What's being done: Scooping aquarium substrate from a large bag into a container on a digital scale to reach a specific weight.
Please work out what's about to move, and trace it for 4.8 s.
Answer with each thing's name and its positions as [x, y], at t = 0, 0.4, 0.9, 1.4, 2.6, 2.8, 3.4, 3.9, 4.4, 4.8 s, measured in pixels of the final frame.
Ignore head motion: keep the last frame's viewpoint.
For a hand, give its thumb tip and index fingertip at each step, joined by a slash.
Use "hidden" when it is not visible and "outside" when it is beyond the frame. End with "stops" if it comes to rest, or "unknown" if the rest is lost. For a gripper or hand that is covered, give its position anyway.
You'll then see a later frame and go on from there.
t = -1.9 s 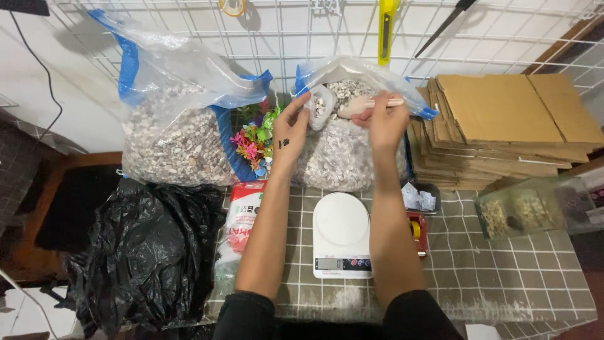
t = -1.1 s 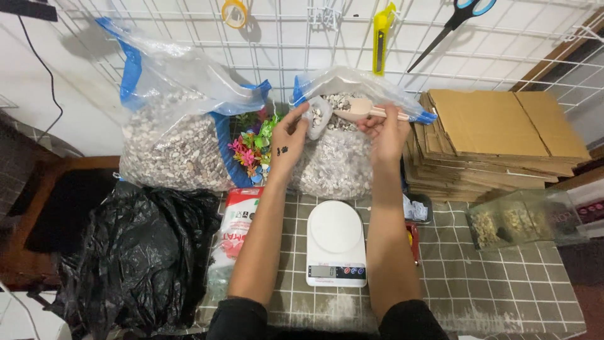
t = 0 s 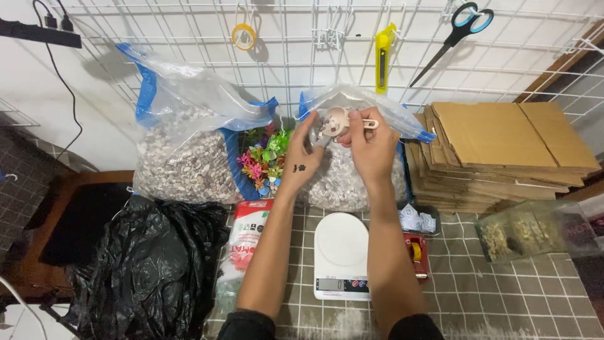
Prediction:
pale pink plastic scoop: [345, 123] [339, 126] [360, 122] [335, 123] [365, 124] [365, 122] [372, 113] [352, 119] [375, 114] [391, 127]
small clear plastic bag of gravel: [319, 137] [321, 133] [321, 128] [300, 118] [322, 128] stops
left hand: [317, 149]/[316, 109] [322, 146]/[315, 108] [322, 142]/[317, 134] [301, 122]/[296, 127] [324, 133]/[321, 121] [324, 133]/[324, 121] [312, 131]/[321, 108] [305, 131]/[317, 108] [308, 130]/[319, 108] [305, 131]/[312, 108]
right hand: [354, 111]/[349, 124] [337, 122]/[336, 129] [362, 115]/[356, 122] [336, 138]/[329, 124] [382, 121]/[368, 121] [384, 119]/[373, 120] [393, 108]/[378, 108] [362, 114]/[353, 116] [390, 109]/[378, 109] [408, 110]/[397, 124]

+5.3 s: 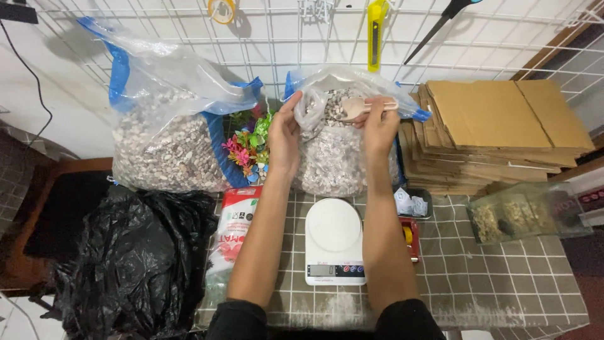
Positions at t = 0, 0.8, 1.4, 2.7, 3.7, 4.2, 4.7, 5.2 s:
pale pink plastic scoop: [364, 107] [366, 100] [352, 94] [362, 95] [352, 99] [387, 95] [354, 92] [358, 95]
left hand: [291, 113]/[298, 90] [291, 112]/[298, 89] [321, 119]/[311, 93] [317, 117]/[310, 115] [315, 120]/[309, 101] [296, 114]/[305, 95] stops
right hand: [378, 101]/[366, 102] [387, 97]/[375, 96] [372, 85]/[355, 88] [373, 86]/[363, 91] [364, 97]/[353, 95] [417, 88]/[400, 87] [377, 83]/[361, 83] [382, 83]/[364, 87]

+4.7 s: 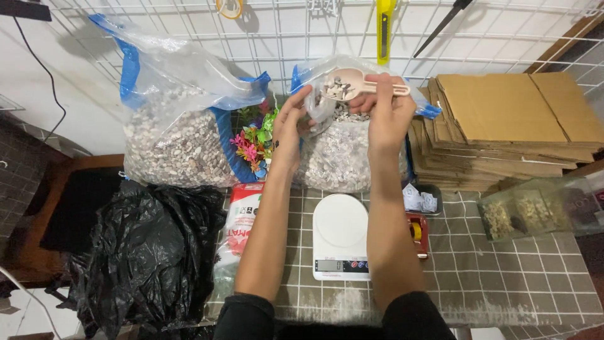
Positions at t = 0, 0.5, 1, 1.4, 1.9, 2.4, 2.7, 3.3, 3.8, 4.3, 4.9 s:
pale pink plastic scoop: [361, 86] [365, 88] [351, 91] [352, 90] [354, 91] [377, 103] [365, 101] [388, 90] [372, 86] [358, 88] [337, 90]
right hand: [385, 76]/[368, 77] [390, 76]/[371, 80] [365, 80]/[352, 84] [363, 82]/[354, 85] [364, 82]/[355, 84] [390, 89]/[380, 101] [380, 95]/[369, 96] [417, 87]/[399, 85] [395, 75]/[377, 79] [374, 79]/[360, 81] [335, 90]/[332, 84]

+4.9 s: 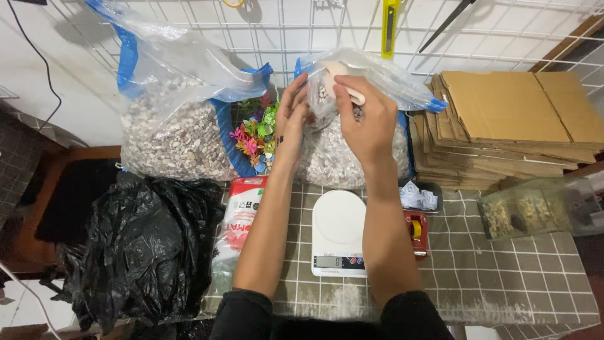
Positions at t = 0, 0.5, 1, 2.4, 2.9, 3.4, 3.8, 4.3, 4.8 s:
pale pink plastic scoop: [341, 83] [388, 94] [368, 96] [360, 83] [351, 83] [370, 94] [359, 101] [359, 104] [359, 107]
small clear plastic bag of gravel: [321, 99] [320, 99] [321, 98] [321, 97] [322, 96] [313, 100] [327, 115] [355, 136] [353, 188]
left hand: [310, 107]/[306, 73] [305, 107]/[303, 75] [305, 110]/[305, 76] [322, 114]/[324, 104] [326, 110]/[323, 102] [311, 99]/[299, 101] [311, 98]/[302, 101] [346, 145]/[335, 97] [315, 174]/[334, 166]
right hand: [339, 83]/[336, 77] [405, 77]/[394, 87] [386, 87]/[370, 89] [376, 70]/[362, 74] [360, 80]/[351, 74] [386, 91]/[390, 92] [360, 111]/[369, 95] [359, 136]/[365, 119] [362, 191]/[369, 179]

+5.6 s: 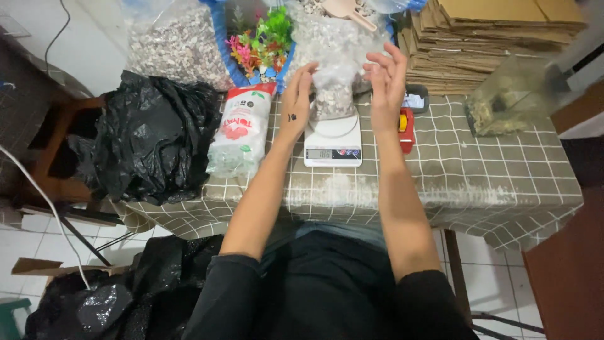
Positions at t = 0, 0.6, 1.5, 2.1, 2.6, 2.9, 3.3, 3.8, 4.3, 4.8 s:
pale pink plastic scoop: [347, 8] [347, 8] [347, 8] [347, 8] [347, 8] [347, 8] outside [373, 21] [395, 72] [369, 76]
small clear plastic bag of gravel: [334, 93] [333, 90] [338, 109] [338, 109] [338, 109] [338, 109] [338, 109] [345, 114] [338, 112] [343, 97]
left hand: [306, 74]/[318, 64] [322, 82]/[317, 62] [309, 73]/[315, 64] [304, 71]/[316, 66] [306, 73]/[319, 71] [294, 65]/[305, 59] [307, 58]/[316, 54] [345, 103]/[346, 91] [345, 101]/[339, 96] [348, 79]/[349, 70]
right hand: [375, 66]/[384, 46] [345, 77]/[352, 68] [373, 69]/[372, 65] [404, 68]/[390, 64] [399, 63]/[385, 62] [354, 34]/[354, 29] [354, 10]/[364, 6] [388, 29]/[391, 18] [417, 47]/[412, 54] [378, 68]/[381, 69]

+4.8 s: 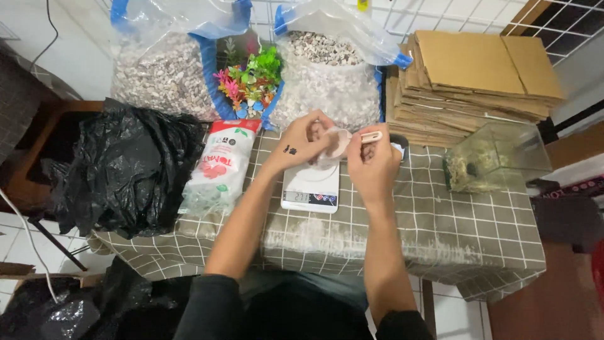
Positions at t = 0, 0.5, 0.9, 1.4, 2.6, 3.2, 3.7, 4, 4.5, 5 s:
pale pink plastic scoop: [349, 141] [353, 147] [352, 142] [351, 135] [340, 60] [367, 111] [341, 93] [350, 65] [370, 119] [345, 134]
left hand: [330, 138]/[333, 128] [326, 169]/[324, 137] [320, 157]/[314, 129] [319, 160]/[315, 113] [298, 137]/[309, 139] [306, 134]/[313, 134] [300, 118]/[308, 103] [293, 120]/[307, 112] [321, 149]/[310, 145] [309, 129]/[315, 137]
right hand: [358, 136]/[360, 138] [364, 138]/[362, 142] [364, 135]/[363, 134] [366, 127]/[362, 130] [340, 72]/[339, 63] [390, 102]/[385, 106] [354, 81]/[357, 90] [366, 53]/[367, 62] [403, 106]/[388, 113] [360, 118]/[355, 127]

